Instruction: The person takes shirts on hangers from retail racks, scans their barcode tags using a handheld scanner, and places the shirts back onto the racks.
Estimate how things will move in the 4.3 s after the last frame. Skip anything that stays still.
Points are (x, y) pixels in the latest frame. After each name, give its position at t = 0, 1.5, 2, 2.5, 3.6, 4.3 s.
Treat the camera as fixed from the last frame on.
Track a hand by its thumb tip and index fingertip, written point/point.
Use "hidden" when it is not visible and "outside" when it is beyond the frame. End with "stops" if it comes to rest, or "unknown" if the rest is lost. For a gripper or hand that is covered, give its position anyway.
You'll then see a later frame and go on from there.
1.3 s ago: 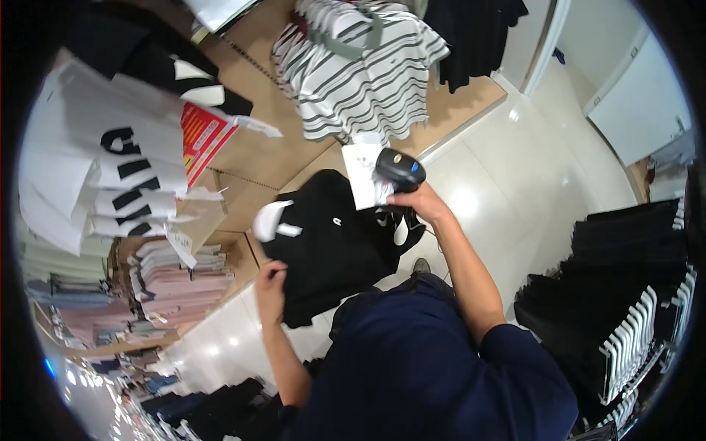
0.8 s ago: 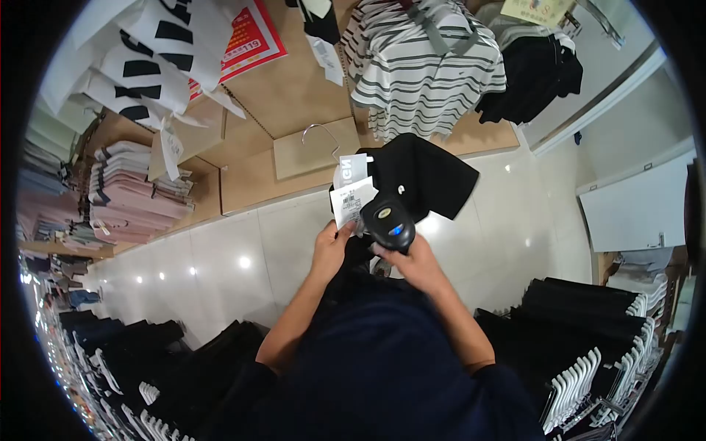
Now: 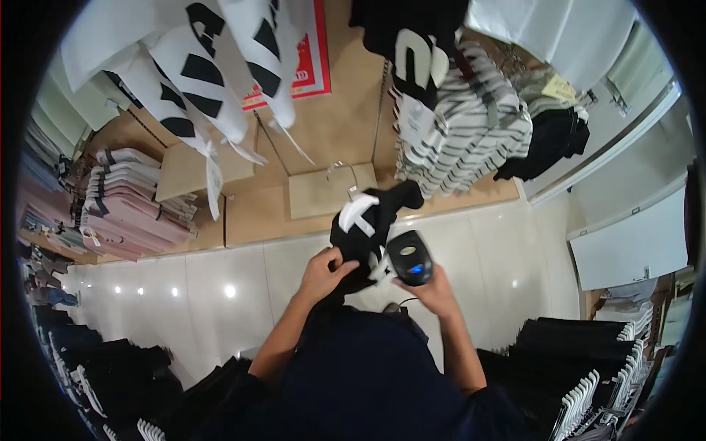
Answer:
black handheld barcode scanner: (409, 258) hidden hidden hidden (595, 195) (460, 282)
white polo shirt on hanger: (263, 50) (263, 50) outside outside (446, 197) (458, 154)

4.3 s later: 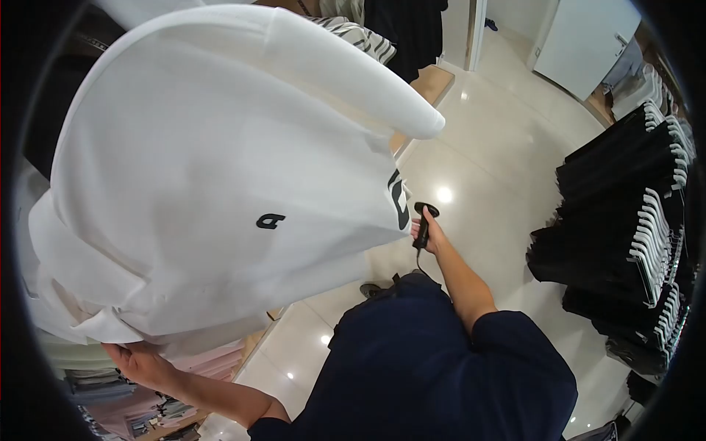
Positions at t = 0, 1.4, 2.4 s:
black handheld barcode scanner: (425, 218) (248, 377) (218, 395)
white polo shirt on hanger: (232, 187) (233, 323) (217, 402)
left hand: (118, 330)/(103, 321) (250, 364)/(247, 359) (209, 398)/(201, 390)
right hand: (426, 207)/(413, 220) (260, 390)/(255, 380) (233, 409)/(211, 388)

